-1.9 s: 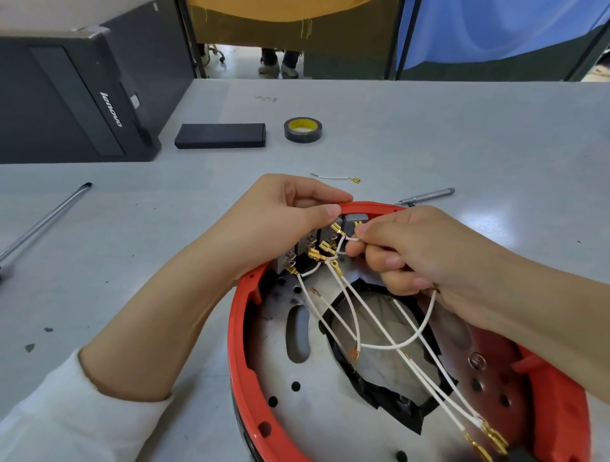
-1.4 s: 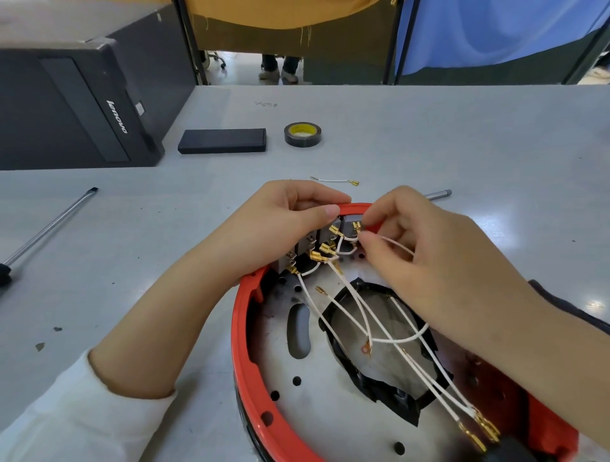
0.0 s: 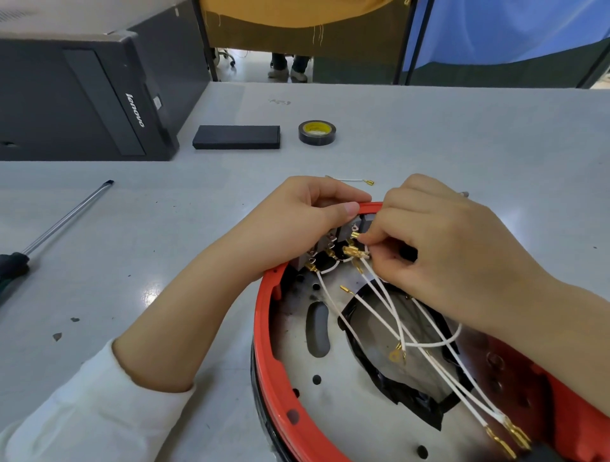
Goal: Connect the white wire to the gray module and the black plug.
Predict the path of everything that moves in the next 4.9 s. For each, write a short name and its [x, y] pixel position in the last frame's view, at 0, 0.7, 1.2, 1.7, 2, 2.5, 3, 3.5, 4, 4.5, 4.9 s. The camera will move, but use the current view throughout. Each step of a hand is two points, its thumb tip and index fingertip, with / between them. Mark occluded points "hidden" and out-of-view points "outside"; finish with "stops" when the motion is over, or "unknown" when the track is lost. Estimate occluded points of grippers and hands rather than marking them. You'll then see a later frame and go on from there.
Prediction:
white wire with brass terminals: [365, 252] [364, 250] [359, 255] [356, 255] [354, 256] [352, 251] [364, 242] [363, 242] [353, 245] stops
left hand: [354, 208]/[372, 201] [351, 208]/[369, 199] [353, 209]/[376, 203] [354, 208]/[379, 201] [354, 209]/[377, 201] [355, 205]/[375, 199] [361, 216]/[357, 211] [363, 211]/[356, 210] [365, 211]/[359, 210] [359, 212]/[357, 212] [364, 208]/[350, 211]
right hand: [383, 237]/[374, 243] [381, 232]/[384, 245] [390, 238]/[384, 249] [388, 238]/[383, 251] [384, 239]/[381, 248] [375, 235]/[374, 242] [354, 244]/[372, 245] [365, 242]/[386, 250] [370, 235]/[377, 246] [355, 236]/[368, 243] [352, 232]/[372, 240]

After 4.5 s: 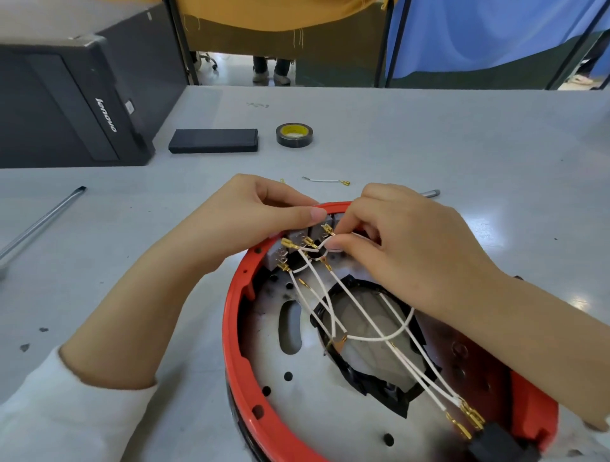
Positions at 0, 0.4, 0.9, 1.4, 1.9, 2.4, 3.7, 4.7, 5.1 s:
white wire with brass terminals: [325, 242] [321, 242] [316, 240] [317, 238] [308, 241] [310, 245] [309, 247] [306, 243] [309, 248]
right hand: [324, 235]/[338, 242] [322, 232]/[341, 239] [318, 232]/[339, 237] [320, 230]/[339, 236] [319, 243]/[309, 235] [319, 247]/[320, 242] [332, 224]/[329, 245] stops

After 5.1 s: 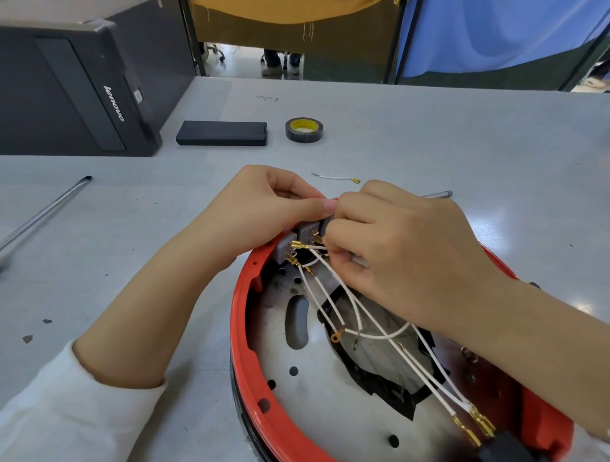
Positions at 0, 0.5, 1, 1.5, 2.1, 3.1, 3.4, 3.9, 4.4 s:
left hand: [339, 203]/[330, 210] [339, 200]/[330, 207] [339, 210]/[329, 204] [325, 207]/[302, 220] [323, 207]/[296, 226] stops
right hand: [342, 226]/[342, 248] [343, 223]/[340, 246] [331, 229]/[335, 238] [336, 225]/[349, 249] [341, 228]/[348, 247] [337, 224]/[345, 245] stops

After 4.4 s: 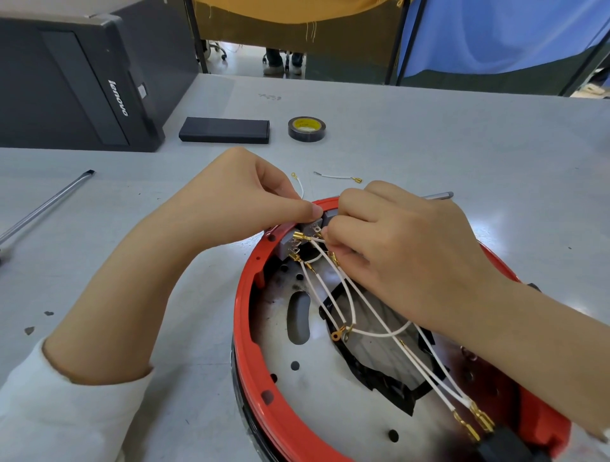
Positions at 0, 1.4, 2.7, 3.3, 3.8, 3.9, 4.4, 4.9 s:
round red appliance base: [398, 327] [402, 324] [405, 320] [410, 321] [407, 320] stops
white wire with brass terminals: [320, 240] [329, 236] [332, 229] stops
left hand: [326, 204]/[300, 222] [330, 204]/[312, 219] [339, 197]/[319, 215] [337, 198]/[321, 213] [337, 196]/[318, 214] [337, 195]/[318, 212] [332, 198]/[319, 213] [316, 206]/[330, 205]
right hand: [341, 221]/[345, 241] [337, 231]/[331, 235] [349, 217]/[341, 224] [343, 210]/[346, 224] [342, 211]/[349, 228] [342, 206]/[349, 228] [341, 214]/[346, 231] [334, 228]/[310, 213]

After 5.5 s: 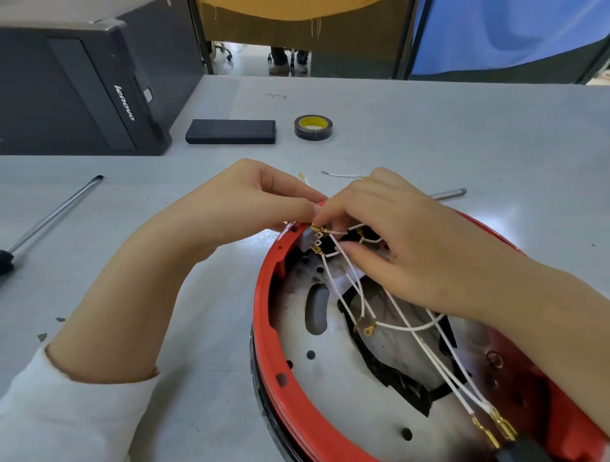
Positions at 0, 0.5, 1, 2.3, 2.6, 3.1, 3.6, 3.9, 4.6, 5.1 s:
white wire with brass terminals: [344, 232] [344, 239] [345, 245] [347, 253] [344, 253] [347, 251] [345, 254] [342, 261] [335, 247] [334, 252]
left hand: [317, 212]/[339, 207] [320, 213]/[338, 206] [321, 208]/[336, 205] [321, 207]/[336, 205] [320, 207]/[337, 204] [322, 206]/[336, 205] [320, 208]/[334, 207] [322, 209]/[334, 208] [333, 203]/[279, 223] [334, 202]/[280, 220]
right hand: [345, 243]/[320, 226] [338, 227]/[320, 233] [333, 238]/[329, 242] [337, 244]/[341, 247] [340, 237]/[343, 244] [339, 236]/[348, 240] [339, 228]/[343, 242] [346, 229]/[341, 247] [335, 236]/[323, 241] [337, 243]/[329, 251]

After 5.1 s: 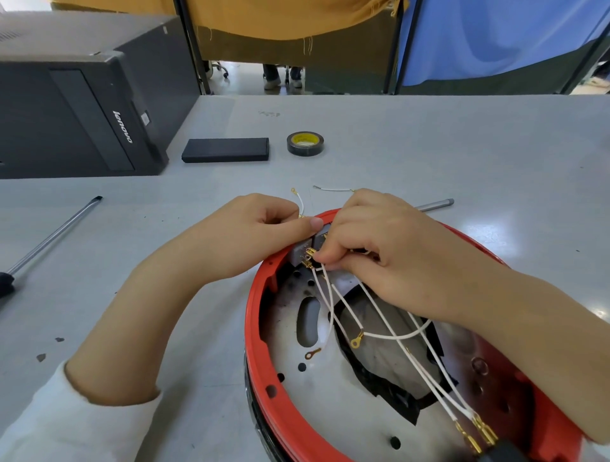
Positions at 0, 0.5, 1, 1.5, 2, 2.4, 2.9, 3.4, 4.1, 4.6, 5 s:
round red appliance base: [407, 337] [406, 336] [404, 336] [403, 336] [406, 336] [408, 336] [414, 348] [414, 348] [416, 348] [414, 351] [413, 343]
white wire with brass terminals: [323, 266] [321, 267] [318, 269] [314, 264] [316, 260] [319, 256] [338, 258] [340, 255] [347, 256] [353, 259] [349, 252]
left hand: [323, 218]/[271, 236] [321, 216]/[273, 239] [324, 216]/[277, 239] [325, 215]/[289, 245] [323, 219]/[271, 238] [323, 224]/[275, 239] [333, 223]/[280, 236] [333, 223]/[280, 238] [333, 223]/[280, 238] [335, 226]/[280, 238] [332, 222]/[280, 239]
right hand: [326, 257]/[319, 265] [322, 256]/[313, 259] [320, 243]/[318, 256] [338, 253]/[319, 252] [316, 253]/[321, 253] [314, 290]/[302, 291] [316, 346]/[321, 343] [322, 338]/[336, 328] [378, 293]/[379, 284] [379, 315]/[390, 318] [347, 330]/[342, 332]

